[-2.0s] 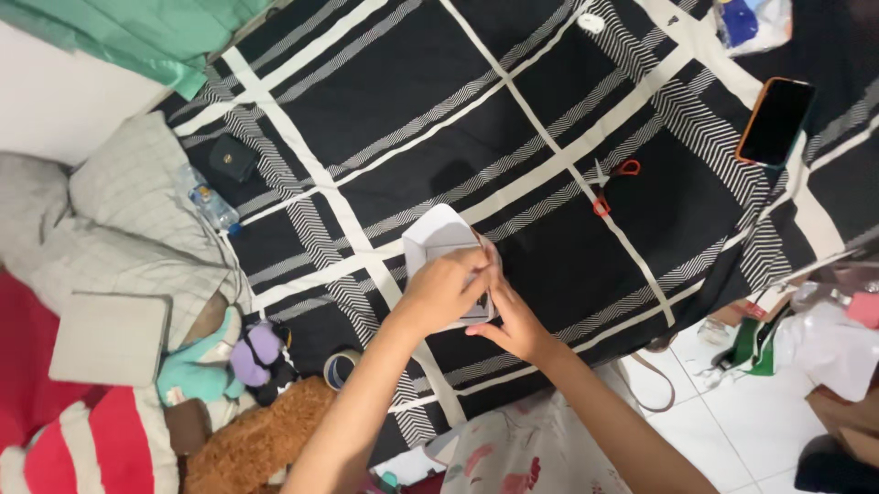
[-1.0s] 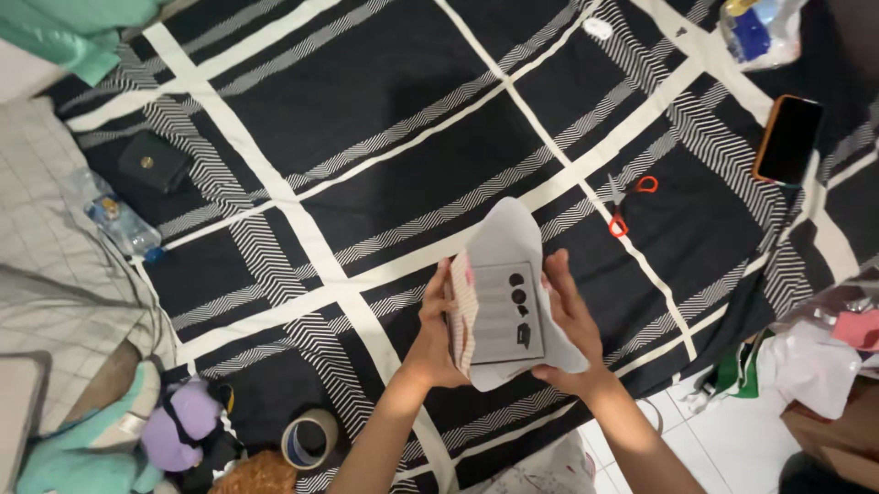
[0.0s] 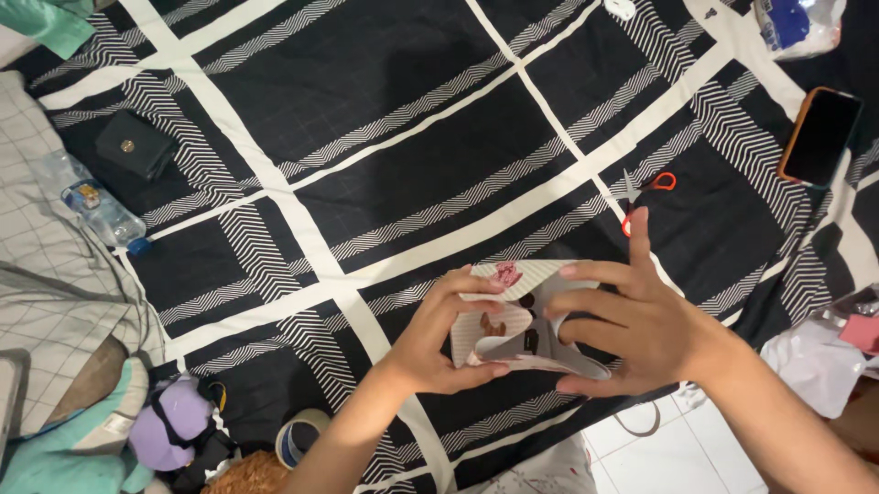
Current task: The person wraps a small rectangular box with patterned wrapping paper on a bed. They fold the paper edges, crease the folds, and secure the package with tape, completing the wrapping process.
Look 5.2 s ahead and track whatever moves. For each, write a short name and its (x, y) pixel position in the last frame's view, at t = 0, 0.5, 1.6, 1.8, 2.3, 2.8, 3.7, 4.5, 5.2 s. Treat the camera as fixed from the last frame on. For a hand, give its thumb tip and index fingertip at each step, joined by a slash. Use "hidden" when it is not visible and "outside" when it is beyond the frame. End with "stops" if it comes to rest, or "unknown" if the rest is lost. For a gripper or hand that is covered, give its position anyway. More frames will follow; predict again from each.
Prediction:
box in teddy-bear wrapping paper: (519, 318) (519, 315) (513, 302) (511, 303) (507, 301) (502, 303) (519, 299) (514, 298) (505, 301)
left hand: (504, 374)/(497, 310) (506, 382)/(504, 322) (491, 317)/(462, 317) (491, 321)/(458, 315) (476, 305)/(458, 303) (482, 307)/(432, 282) (529, 313)/(526, 285) (536, 322)/(542, 278) (537, 312)/(515, 290)
right hand: (558, 382)/(574, 338) (537, 392)/(544, 331) (547, 324)/(556, 292) (574, 342)/(557, 294) (581, 329)/(557, 288) (560, 310)/(563, 286) (551, 325)/(549, 297) (575, 330)/(552, 271) (539, 319)/(548, 314)

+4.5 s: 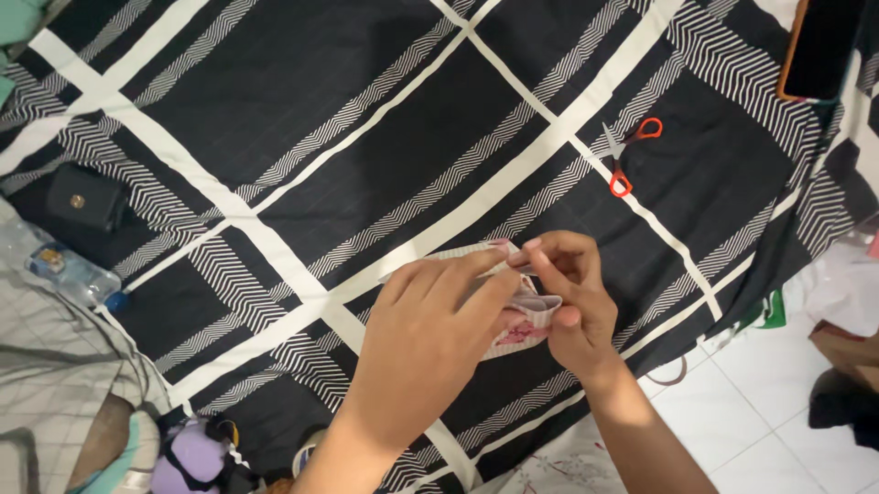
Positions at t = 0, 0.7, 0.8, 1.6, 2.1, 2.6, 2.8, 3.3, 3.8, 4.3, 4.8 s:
box in teddy-bear wrapping paper: (492, 295) (484, 298) (484, 299) (483, 310) (481, 309) (475, 320) (477, 320) (466, 321) (460, 323) (449, 336) (452, 340)
left hand: (516, 321)/(513, 272) (515, 310)/(487, 289) (509, 302)/(483, 291) (514, 342)/(496, 302) (496, 364)/(486, 332) (470, 379)/(451, 362) (475, 379)/(454, 357) (487, 373)/(457, 368) (453, 382)/(437, 370) (464, 406)/(459, 401) (460, 418)/(452, 409)
right hand: (567, 317)/(533, 254) (528, 308)/(540, 297) (526, 302)/(539, 284) (523, 274)/(497, 261) (518, 313)/(477, 265) (501, 327)/(459, 267) (494, 319)/(458, 265) (491, 345)/(459, 266) (479, 325)/(459, 267) (485, 328)/(454, 291) (499, 315)/(463, 301)

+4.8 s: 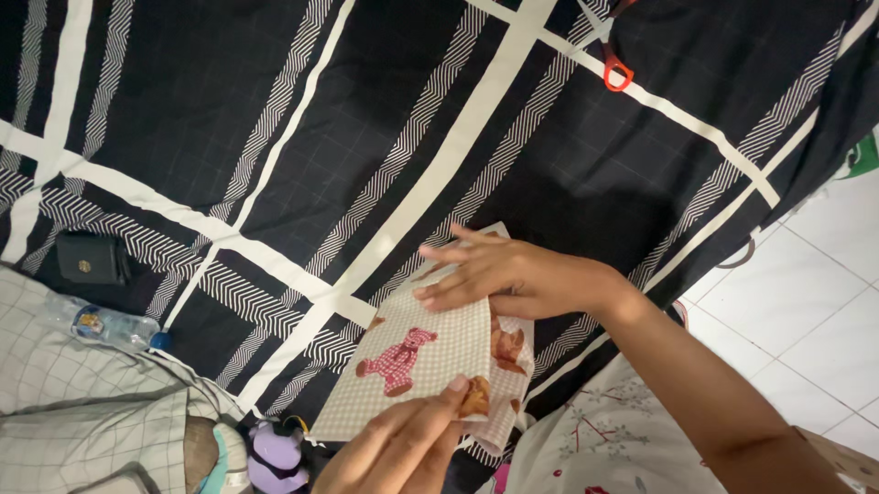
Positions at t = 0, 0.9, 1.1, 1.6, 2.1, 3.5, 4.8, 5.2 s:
box in teddy-bear wrapping paper: (430, 350) (435, 344) (434, 345) (430, 333) (429, 330) (445, 338) (421, 343) (420, 349)
left hand: (453, 427)/(444, 420) (452, 430)/(445, 417) (454, 418)/(441, 410) (451, 415)/(445, 409) (447, 407)/(442, 402) (455, 431)/(435, 442) (449, 412)/(435, 370) (453, 439)/(449, 383)
right hand: (481, 307)/(429, 311) (485, 301)/(437, 315) (488, 302)/(440, 319) (474, 360)/(449, 351) (498, 403)/(469, 367) (514, 389)/(507, 376) (519, 375)/(519, 361) (518, 361)/(527, 356)

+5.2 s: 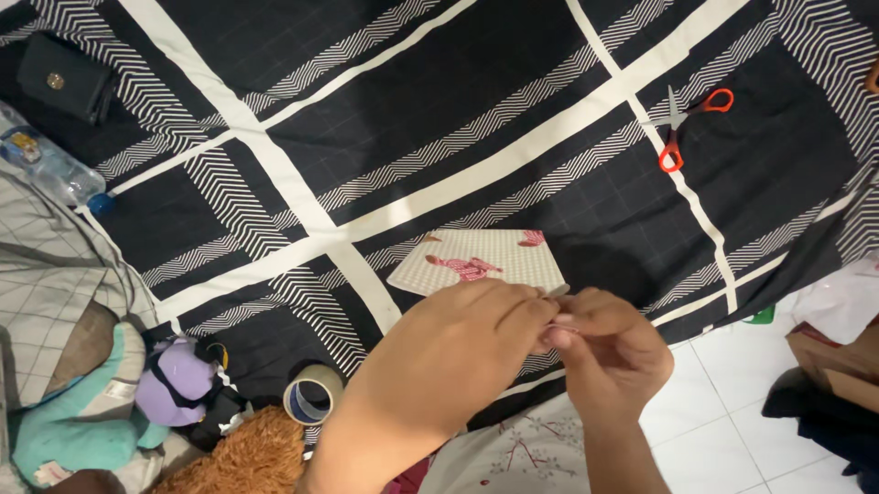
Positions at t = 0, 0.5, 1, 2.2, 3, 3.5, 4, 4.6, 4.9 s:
box in teddy-bear wrapping paper: (481, 281) (484, 289) (481, 286) (514, 268) (495, 285) (503, 289) (484, 293) (481, 293) (479, 300)
left hand: (526, 360)/(545, 304) (552, 366)/(533, 339) (547, 351)/(532, 337) (488, 327)/(470, 287) (465, 342)/(461, 305) (473, 317)/(463, 284) (436, 332)/(447, 299) (455, 353)/(450, 316) (440, 353)/(448, 320)
right hand: (553, 327)/(566, 323) (550, 346)/(574, 293) (572, 318)/(570, 304) (683, 278)/(677, 269) (645, 281)/(637, 267) (634, 282)/(633, 263) (636, 274)/(636, 258) (626, 268)/(630, 259) (629, 276)/(633, 267)

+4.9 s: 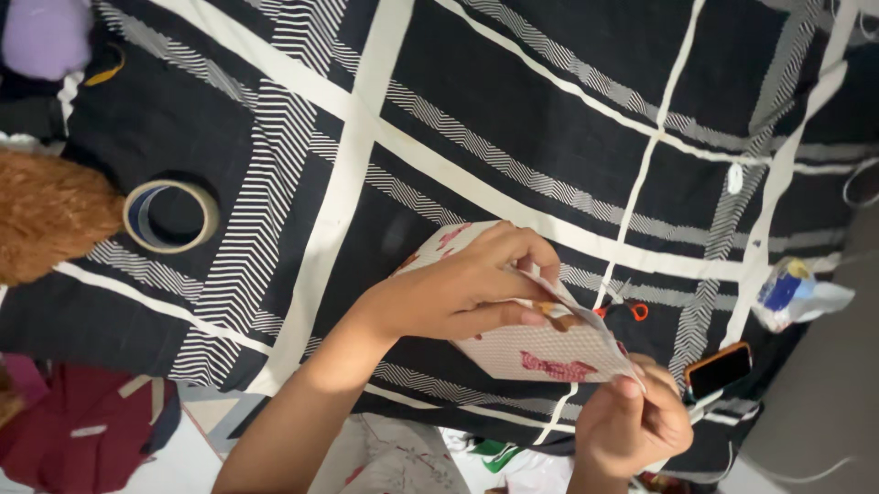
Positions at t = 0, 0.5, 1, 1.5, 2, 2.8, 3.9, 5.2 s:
box in teddy-bear wrapping paper: (522, 309) (513, 306) (514, 307) (520, 314) (498, 331) (482, 366) (457, 362) (480, 358)
left hand: (542, 332)/(563, 312) (543, 314)/(583, 303) (562, 319)/(589, 268) (553, 296)/(571, 293) (540, 302)/(563, 310) (534, 354)/(546, 341) (489, 342)/(497, 340) (464, 368)/(519, 370)
right hand: (623, 378)/(631, 374) (637, 375)/(631, 366) (634, 368)/(634, 364) (613, 356)/(625, 350) (580, 349)/(595, 341) (569, 386)/(570, 376) (518, 351)/(510, 342) (511, 358)/(503, 353)

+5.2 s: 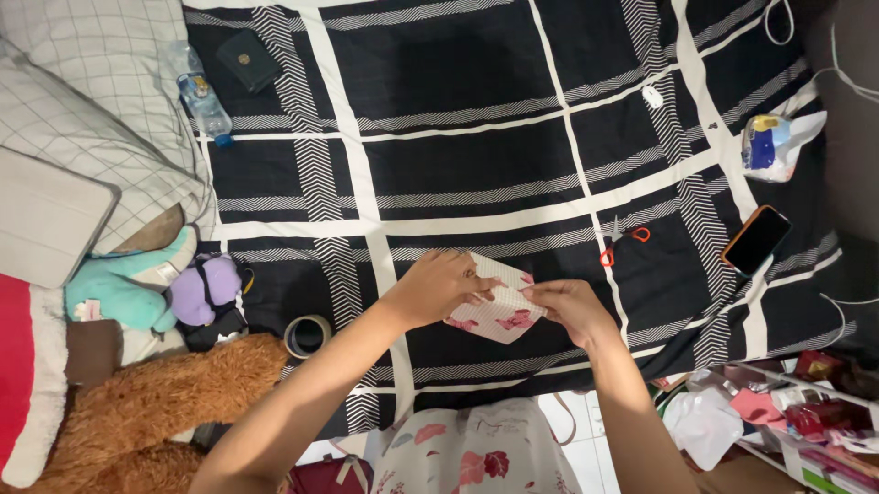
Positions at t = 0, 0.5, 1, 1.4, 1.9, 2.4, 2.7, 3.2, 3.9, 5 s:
box in teddy-bear wrapping paper: (492, 299) (491, 288) (493, 284) (494, 282) (493, 281) (492, 285) (490, 282) (485, 281) (479, 282) (488, 281)
left hand: (466, 304)/(497, 286) (458, 291)/(468, 279) (466, 293)/(467, 291) (490, 296)/(505, 269) (485, 302)/(490, 290) (477, 305)/(488, 279) (471, 288)/(488, 266) (464, 284)/(481, 264) (466, 296)/(492, 269) (490, 293)/(503, 268)
right hand: (529, 293)/(525, 294) (531, 297)/(528, 285) (508, 301)/(500, 283) (511, 301)/(507, 294) (522, 301)/(516, 286) (541, 303)/(524, 290) (541, 304)/(525, 281) (527, 289)/(516, 275) (531, 294)/(509, 287) (534, 296)/(511, 288)

